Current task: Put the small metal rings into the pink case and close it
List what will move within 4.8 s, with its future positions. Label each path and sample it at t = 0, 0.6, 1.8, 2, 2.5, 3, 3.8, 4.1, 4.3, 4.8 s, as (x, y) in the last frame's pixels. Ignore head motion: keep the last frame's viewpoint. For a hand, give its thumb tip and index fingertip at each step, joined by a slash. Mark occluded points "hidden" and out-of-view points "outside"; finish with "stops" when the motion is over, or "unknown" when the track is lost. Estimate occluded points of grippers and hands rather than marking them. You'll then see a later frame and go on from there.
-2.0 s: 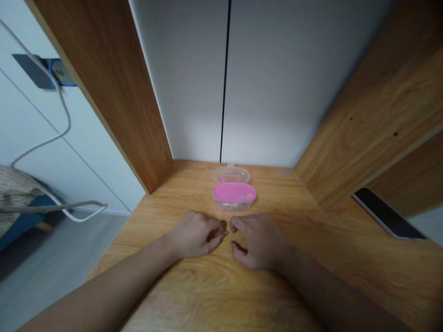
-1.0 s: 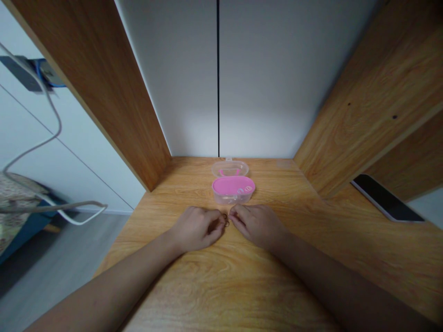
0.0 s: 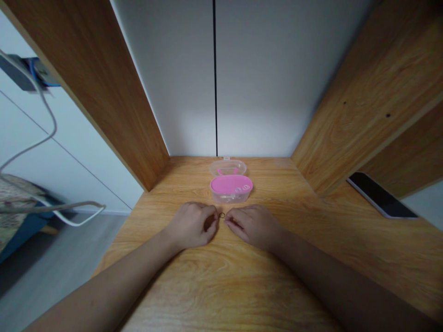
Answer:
small silver ring: hidden hidden hidden hidden (221, 218) (221, 217) (222, 209) stops
small silver ring: hidden hidden (224, 220) (224, 219) (225, 218) (225, 217) (235, 206) (237, 204) (237, 204) (234, 208)
left hand: (214, 223)/(216, 223) (218, 224)/(218, 222) (219, 223)/(219, 226) (219, 221)/(222, 223) (217, 221)/(217, 223) (217, 220)/(218, 223) (220, 212)/(220, 213) stops
right hand: (229, 220)/(230, 221) (230, 223)/(228, 218) (230, 222)/(225, 220) (228, 221)/(228, 223) (231, 217)/(227, 219) (232, 217)/(229, 219) (238, 208)/(237, 207) (240, 206)/(241, 207) (241, 207)/(242, 207) (237, 211)/(239, 213)

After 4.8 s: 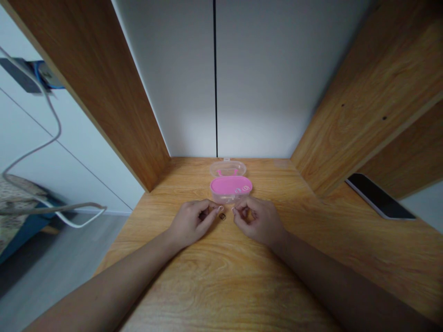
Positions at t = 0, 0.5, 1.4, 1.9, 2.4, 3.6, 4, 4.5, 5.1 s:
small silver ring: (221, 208) (221, 209) (220, 207) (222, 210) (224, 213) (224, 214) (225, 217) (226, 220) (230, 211)
small silver ring: (234, 208) (227, 208) (229, 203) (230, 205) (226, 213) (224, 214) (225, 217) (226, 220) (230, 211)
left hand: (220, 212)/(220, 214) (219, 212)/(220, 213) (217, 205)/(218, 212) (219, 209)/(219, 214) (222, 216)/(222, 219) (222, 219)/(223, 219) (223, 222)/(224, 222) (226, 224)/(225, 227) (216, 209)/(217, 213)
right hand: (237, 212)/(238, 214) (234, 210)/(229, 210) (234, 208)/(231, 206) (234, 210)/(233, 209) (231, 216)/(226, 215) (229, 218)/(227, 216) (229, 220)/(227, 217) (230, 225)/(227, 220) (232, 215)/(232, 212)

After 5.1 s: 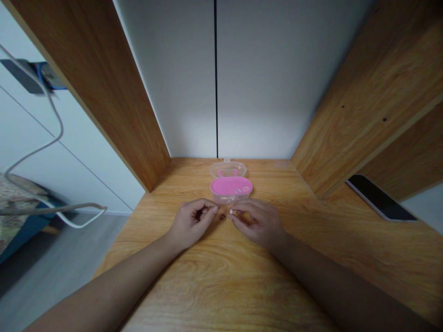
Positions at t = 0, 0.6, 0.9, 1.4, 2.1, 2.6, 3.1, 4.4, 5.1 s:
small silver ring: (230, 212) (237, 197) (237, 196) (237, 196) hidden hidden (230, 196) stops
small silver ring: (230, 212) (237, 197) (237, 196) (237, 196) hidden hidden (230, 196) stops
left hand: (216, 210)/(217, 214) (219, 212)/(222, 192) (223, 216)/(227, 197) (223, 217)/(228, 198) (222, 217)/(228, 196) (222, 217)/(228, 196) (220, 215)/(224, 193) (217, 226)/(220, 227) (219, 225)/(220, 226)
right hand: (232, 216)/(232, 212) (240, 199)/(239, 195) (240, 198)/(239, 195) (239, 198)/(239, 194) (236, 202)/(236, 196) (233, 205)/(233, 195) (235, 221)/(227, 220) (229, 226)/(228, 224) (231, 224)/(229, 223)

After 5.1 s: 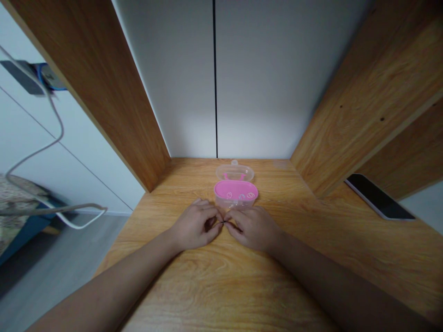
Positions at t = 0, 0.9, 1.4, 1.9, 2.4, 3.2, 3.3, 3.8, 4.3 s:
small black ring: hidden (221, 219) (222, 218) (220, 213) (217, 202) (218, 204) (219, 206) (223, 213) (225, 217)
small black ring: hidden (223, 219) (224, 218) (230, 210) (234, 203) (232, 205) (230, 208) (226, 213) (225, 217)
left hand: (219, 225)/(220, 225) (222, 223)/(217, 223) (222, 222)/(218, 223) (218, 216)/(217, 217) (211, 204)/(211, 207) (213, 206)/(213, 211) (214, 207)/(214, 211) (220, 218)/(220, 219) (222, 221)/(222, 221)
right hand: (230, 224)/(228, 222) (230, 221)/(227, 220) (230, 218)/(227, 217) (235, 211)/(234, 212) (239, 207)/(239, 208) (237, 209)/(236, 210) (236, 209)/(233, 211) (231, 216)/(228, 215) (230, 218)/(227, 217)

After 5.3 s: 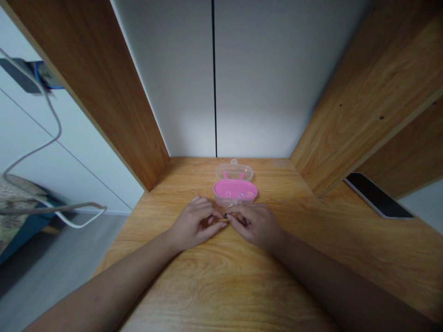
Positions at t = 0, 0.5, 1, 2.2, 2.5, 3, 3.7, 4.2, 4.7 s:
small black ring: (225, 216) (224, 218) (224, 214) (225, 214) (225, 213) (224, 213) (243, 190) stops
small black ring: (225, 216) (224, 218) (224, 214) (225, 214) (225, 213) (224, 213) (243, 190) stops
left hand: (224, 225)/(222, 222) (222, 224)/(220, 223) (221, 219)/(223, 219) (223, 219)/(225, 218) (223, 217)/(224, 218) (221, 217)/(224, 218) (215, 210)/(220, 203) (216, 212)/(220, 188) (217, 214)/(221, 190)
right hand: (230, 216)/(228, 215) (230, 221)/(225, 218) (227, 220)/(224, 214) (228, 219)/(226, 214) (229, 217)/(225, 210) (229, 219)/(221, 213) (245, 193)/(244, 189) (247, 188)/(248, 187) (248, 188)/(247, 185)

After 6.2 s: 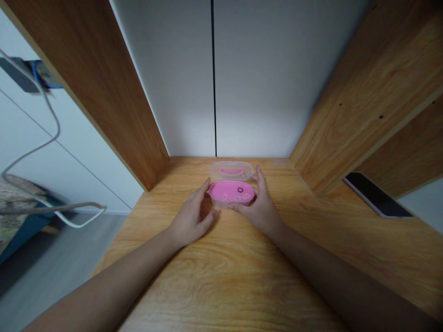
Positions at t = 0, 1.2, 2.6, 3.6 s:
pink case with clear lid: (232, 191) (230, 192) (225, 200) (225, 200)
left hand: (214, 212)/(209, 180) (213, 211)/(211, 179) (220, 217)/(219, 186) (222, 215)/(220, 188)
right hand: (229, 205)/(258, 166) (233, 205)/(241, 181) (228, 211)/(233, 191) (227, 216)/(228, 188)

